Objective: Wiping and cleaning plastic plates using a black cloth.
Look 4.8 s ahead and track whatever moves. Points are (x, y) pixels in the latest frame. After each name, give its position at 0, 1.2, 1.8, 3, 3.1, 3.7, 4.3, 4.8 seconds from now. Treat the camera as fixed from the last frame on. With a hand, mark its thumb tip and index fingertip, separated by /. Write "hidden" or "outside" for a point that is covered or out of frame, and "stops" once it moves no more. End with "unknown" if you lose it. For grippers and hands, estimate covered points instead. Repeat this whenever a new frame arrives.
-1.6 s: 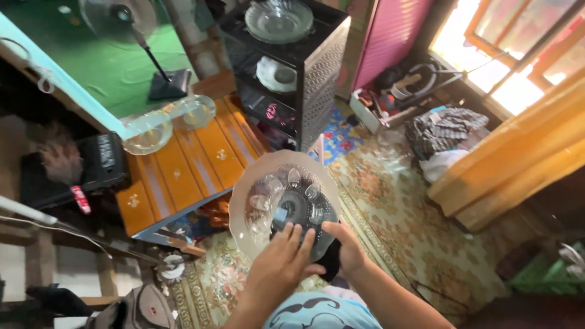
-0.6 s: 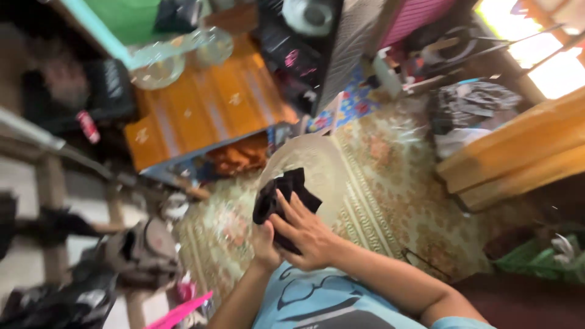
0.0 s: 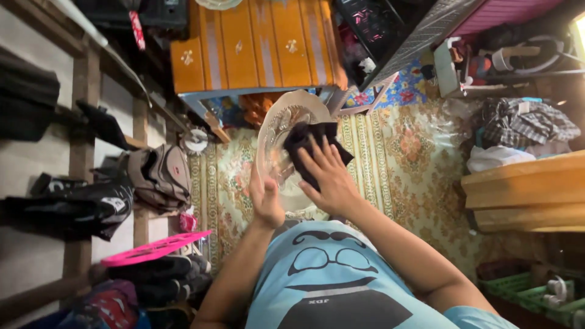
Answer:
black cloth: (315, 149) (246, 181) (276, 158) (404, 64) (400, 67) (354, 70) (300, 99) (296, 100)
clear scalloped plate with floral pattern: (295, 151) (261, 169) (299, 155) (396, 114) (379, 113) (336, 94) (253, 121) (181, 98)
left hand: (267, 183)/(265, 140) (223, 186)/(231, 161) (257, 176)/(267, 143) (407, 97)/(392, 70) (391, 92)/(380, 66) (326, 66)/(319, 62) (218, 116)/(225, 120) (153, 104)/(155, 105)
right hand: (297, 192)/(296, 155) (253, 213)/(251, 185) (269, 194)/(277, 162) (376, 100)/(396, 61) (373, 95)/(394, 63) (347, 81)/(355, 63) (304, 103)/(296, 93) (311, 92)/(298, 90)

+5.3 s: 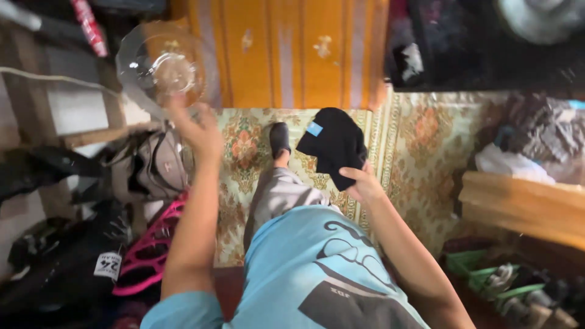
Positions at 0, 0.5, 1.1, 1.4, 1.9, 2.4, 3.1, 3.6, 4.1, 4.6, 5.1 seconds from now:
black cloth: (335, 144) (386, 219) (423, 249) (454, 236) (450, 217) (492, 235) (404, 326) outside outside outside outside
clear scalloped plate with floral pattern: (169, 71) (207, 41) (207, 41) (207, 41) hidden hidden hidden hidden hidden hidden hidden
left hand: (201, 105)/(178, 93) (360, 198)/(365, 185) (501, 169)/(501, 162) outside outside outside outside outside outside outside outside
right hand: (342, 171)/(339, 145) (407, 234)/(394, 212) (436, 261)/(433, 241) (468, 247)/(464, 225) (466, 230)/(460, 211) (505, 258)/(500, 230) outside/(398, 323) outside (571, 325)/outside outside outside

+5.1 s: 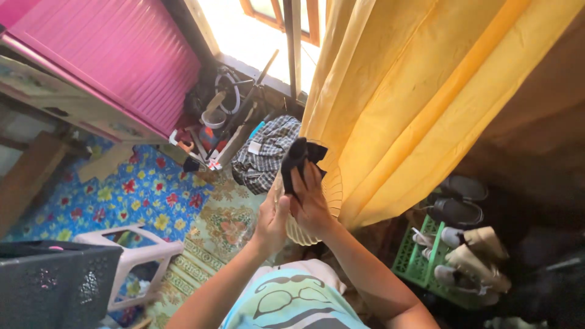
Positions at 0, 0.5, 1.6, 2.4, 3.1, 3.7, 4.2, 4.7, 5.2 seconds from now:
black cloth: (302, 164) (290, 186) (189, 259) (221, 190) (223, 163) (249, 124) (289, 95) (293, 90) (302, 77)
clear plate with swirl-ribbed rim: (309, 199) (292, 212) (170, 274) (211, 208) (224, 171) (244, 135) (279, 100) (292, 77) (302, 64)
left hand: (285, 197)/(287, 169) (283, 214)/(272, 187) (159, 288)/(167, 256) (188, 224)/(197, 196) (209, 192)/(206, 177) (220, 151)/(222, 138) (262, 116)/(258, 105) (272, 98)/(266, 89) (282, 86)/(275, 77)
right hand: (287, 196)/(292, 167) (290, 211)/(288, 185) (200, 281)/(182, 256) (227, 214)/(213, 184) (230, 186)/(216, 158) (250, 153)/(237, 124) (282, 126)/(281, 95) (285, 122)/(283, 91) (293, 110)/(291, 79)

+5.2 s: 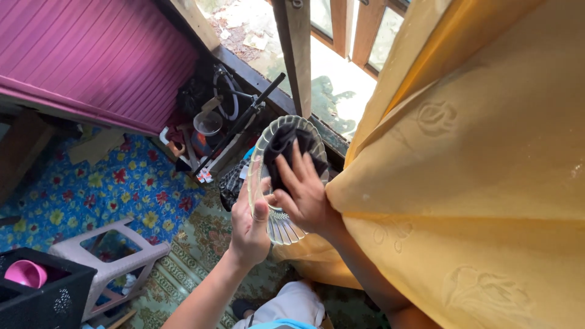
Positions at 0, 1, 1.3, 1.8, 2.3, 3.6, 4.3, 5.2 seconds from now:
black cloth: (292, 155) (303, 131) (293, 147) (294, 152) (296, 140) (379, 132) (418, 133) (329, 134)
clear plate with swirl-ribbed rim: (288, 181) (293, 160) (306, 166) (308, 167) (298, 154) (324, 156) (322, 157) (312, 165)
left hand: (260, 203)/(258, 163) (266, 183)/(262, 140) (280, 183)/(274, 142) (286, 188)/(275, 142) (273, 179)/(262, 133) (280, 157)/(287, 128) (281, 160)/(285, 130) (283, 177)/(287, 140)
right hand: (278, 195)/(279, 157) (286, 170)/(293, 131) (280, 186)/(278, 144) (281, 188)/(284, 145) (281, 177)/(286, 136) (384, 158)/(387, 126) (420, 152)/(430, 120) (313, 165)/(319, 133)

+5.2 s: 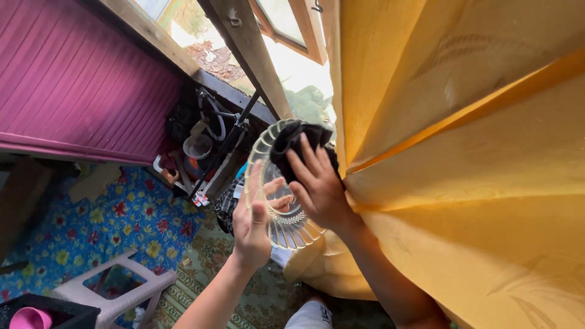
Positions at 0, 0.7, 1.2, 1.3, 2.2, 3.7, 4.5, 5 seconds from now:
black cloth: (302, 149) (236, 209) (154, 323) outside outside outside outside outside
clear plate with swirl-ribbed rim: (286, 185) (234, 214) outside outside outside outside outside outside
left hand: (256, 203)/(260, 162) (205, 249)/(201, 202) outside outside outside outside outside outside
right hand: (291, 182)/(292, 149) (252, 244)/(241, 208) outside/(161, 323) outside outside outside outside outside

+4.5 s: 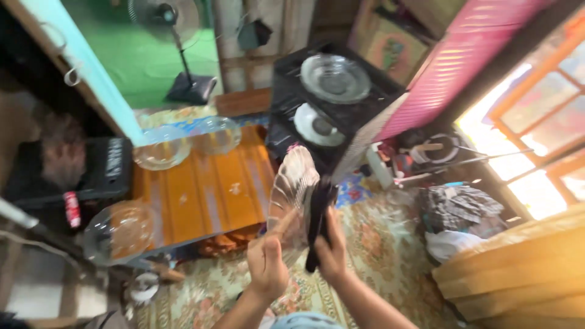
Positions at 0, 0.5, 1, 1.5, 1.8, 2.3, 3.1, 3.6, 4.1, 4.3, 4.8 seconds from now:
black cloth: (319, 218) (421, 275) (348, 244) (371, 267) (347, 283) (377, 310) (364, 265) (353, 266) (337, 245) (316, 264) (310, 250)
clear plate with swirl-ribbed rim: (293, 206) (415, 282) (329, 254) (354, 279) (346, 264) (341, 286) (330, 288) (322, 293) (317, 278) (301, 268) (294, 271)
left hand: (271, 234)/(291, 211) (390, 299)/(405, 290) (297, 291)/(313, 277) (327, 315)/(327, 316) outside/(362, 297) (308, 277)/(302, 228) (306, 289)/(322, 250) (294, 300)/(312, 260) (289, 291)/(298, 258) (278, 275)/(289, 244) (272, 271)/(281, 246)
right hand: (317, 239)/(328, 209) (416, 293)/(431, 266) (351, 256)/(357, 228) (369, 292)/(374, 255) (379, 305)/(353, 284) (387, 313)/(386, 295) (319, 283)/(347, 253) (318, 280)/(343, 252) (299, 275)/(318, 247) (291, 291)/(309, 261) (291, 276)/(302, 247)

